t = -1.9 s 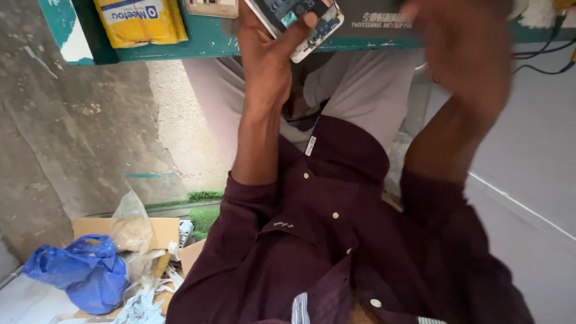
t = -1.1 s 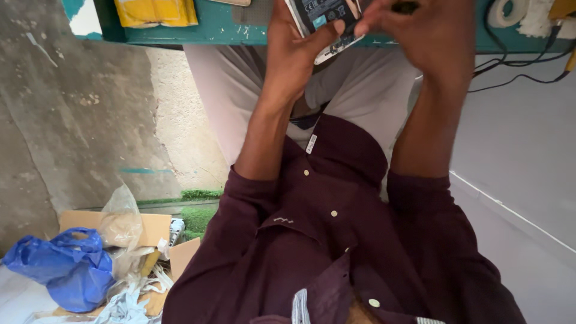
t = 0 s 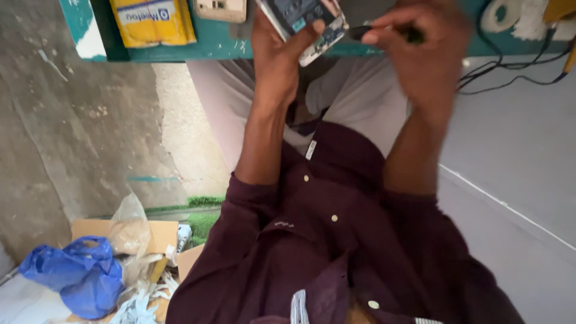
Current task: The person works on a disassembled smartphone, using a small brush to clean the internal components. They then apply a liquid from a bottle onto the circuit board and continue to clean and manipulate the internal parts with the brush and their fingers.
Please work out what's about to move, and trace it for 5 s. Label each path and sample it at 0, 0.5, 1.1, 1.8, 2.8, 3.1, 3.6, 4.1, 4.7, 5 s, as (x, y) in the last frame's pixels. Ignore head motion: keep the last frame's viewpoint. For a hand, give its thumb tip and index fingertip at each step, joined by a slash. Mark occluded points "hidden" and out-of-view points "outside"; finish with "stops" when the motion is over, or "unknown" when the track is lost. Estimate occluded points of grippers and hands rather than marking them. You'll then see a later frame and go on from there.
opened white smartphone: (299, 14) (295, 4) outside outside outside outside (306, 8) (305, 15) (301, 19) (303, 19)
green and black brush: (409, 34) (391, 34) (379, 52) (383, 51) (412, 45) (389, 54) (387, 41) (392, 42) (429, 29) (399, 61)
left hand: (321, 27)/outside (324, 28)/outside (327, 33)/outside (332, 28)/outside (327, 23)/outside (320, 27)/outside (327, 31)/outside (327, 33)/(305, 1) (325, 34)/(304, 5) (325, 32)/(301, 4)
right hand: (369, 31)/(380, 25) (353, 28)/(359, 28) (353, 36)/(355, 32) (353, 34)/(361, 28) (380, 31)/(396, 21) (350, 56)/(366, 41) (341, 50)/(346, 41) (349, 45)/(351, 43) (372, 40)/(370, 36) (353, 65)/(372, 47)

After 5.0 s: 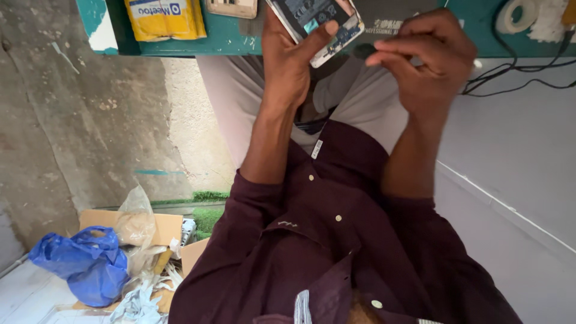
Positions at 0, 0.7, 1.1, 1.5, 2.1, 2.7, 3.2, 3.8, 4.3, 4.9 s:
green and black brush: (409, 57) (378, 63) (381, 61) (378, 70) (423, 48) (415, 31) (406, 37) (396, 36) (432, 46) (423, 8)
left hand: (333, 26)/outside (329, 19)/outside (333, 19)/outside (340, 22)/outside (339, 27)/outside (343, 35)/outside (341, 34)/outside (340, 33)/outside (341, 31)/outside (336, 37)/outside
right hand: (361, 60)/(382, 42) (354, 39)/(359, 38) (356, 38)/(366, 34) (361, 40)/(367, 46) (379, 45)/(394, 31) (368, 31)/(372, 25) (358, 36)/(362, 34) (365, 30)/(372, 29) (393, 44)/(404, 33) (415, 19)/(420, 12)

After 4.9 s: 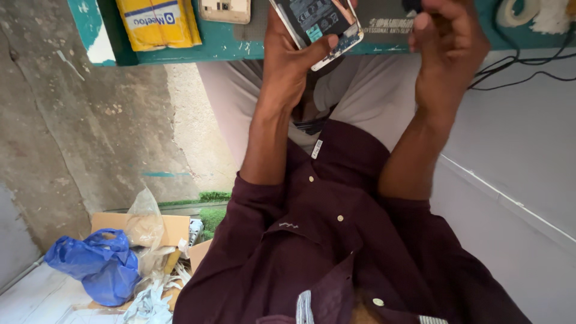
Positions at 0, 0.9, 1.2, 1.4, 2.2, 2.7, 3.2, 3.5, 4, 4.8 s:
opened white smartphone: (314, 14) (302, 12) (297, 10) (297, 6) outside outside outside (314, 7) (317, 12) (315, 14)
green and black brush: (423, 7) (396, 56) (387, 54) (390, 61) (390, 57) (377, 64) hidden hidden hidden hidden
left hand: (335, 38)/outside (331, 34)/outside (331, 33)/(306, 1) (333, 33)/outside (332, 30)/outside (314, 21)/outside (318, 19)/outside (323, 6)/outside (325, 8)/(323, 4) (324, 11)/(323, 14)
right hand: (415, 18)/(421, 11) (370, 38)/(365, 33) (371, 39)/(367, 37) (370, 39)/(368, 37) (359, 46)/(357, 41) (347, 59)/(341, 57) outside (357, 11)/outside (340, 17)/outside (336, 24)/outside

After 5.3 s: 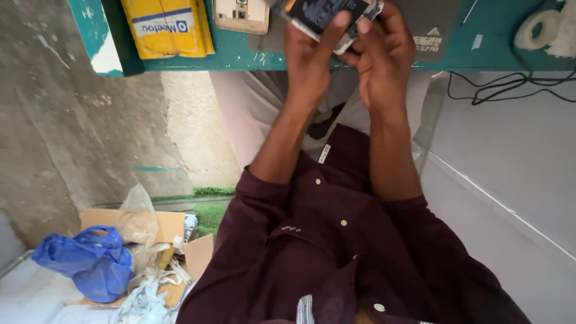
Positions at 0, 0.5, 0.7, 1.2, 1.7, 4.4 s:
opened white smartphone: (324, 12) (382, 58) (381, 57) (385, 41) (374, 5) outside
left hand: (341, 16)/(331, 4) (346, 101)/(345, 72) (349, 87)/(338, 57) (356, 72)/(354, 52) (363, 0)/outside outside
right hand: (367, 24)/(366, 6) (454, 36)/(444, 34) (443, 51)/(440, 28) (401, 20)/(411, 0) unknown

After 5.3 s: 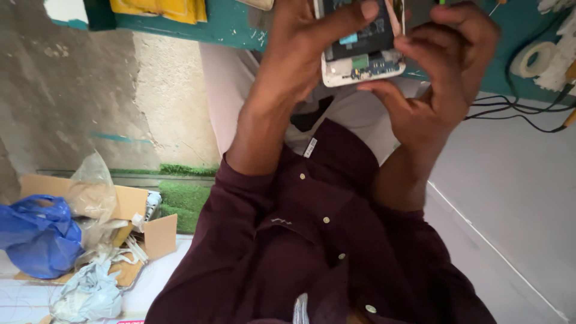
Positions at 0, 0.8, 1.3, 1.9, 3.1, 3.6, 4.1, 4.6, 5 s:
opened white smartphone: (360, 27) (373, 32) (375, 36) (370, 41) (370, 40) (372, 43) (363, 42) (364, 46) (366, 52)
left hand: (366, 10)/outside (380, 18)/(382, 14) (381, 17)/(382, 10) (381, 21)/(377, 6) (378, 15)/(374, 12) (378, 19)/(369, 30) (367, 16)/(363, 15) (369, 26)/(367, 15) (372, 32)/(367, 24)
right hand: (353, 84)/(407, 38) (381, 60)/(398, 59) (383, 56)/(392, 62) (382, 60)/(388, 70) (389, 61)/(389, 63) (386, 57)/(392, 69) (378, 54)/(377, 68) (365, 86)/(408, 75) (363, 93)/(397, 79)

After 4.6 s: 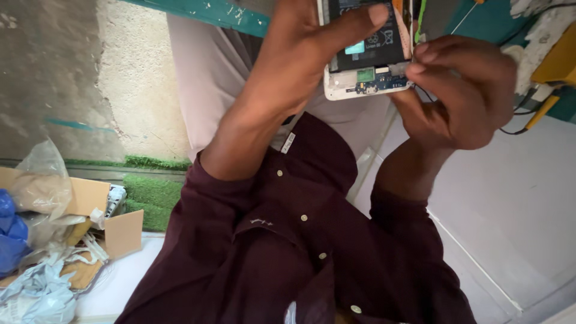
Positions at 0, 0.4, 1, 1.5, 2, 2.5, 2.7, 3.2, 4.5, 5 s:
opened white smartphone: (369, 38) (370, 45) (368, 45) (366, 49) (365, 48) (366, 44) (363, 42) (365, 42) (356, 39) (384, 28)
left hand: (377, 16)/(375, 4) (381, 23)/(376, 14) (370, 15)/(365, 18) (358, 17)/(354, 36) (358, 16)/(349, 39) (355, 16)/(353, 37) (355, 17)/(353, 24) (358, 17)/(357, 19) (371, 79)/(356, 24) (367, 62)/(363, 27)
right hand: (365, 81)/(411, 72) (362, 89)/(399, 76) (386, 77)/(396, 59) (389, 63)/(389, 54) (376, 64)/(382, 54) (376, 54)/(378, 49) (371, 83)/(380, 52) (364, 60)/(380, 60) (428, 89)/(453, 35) (468, 40)/(467, 22)

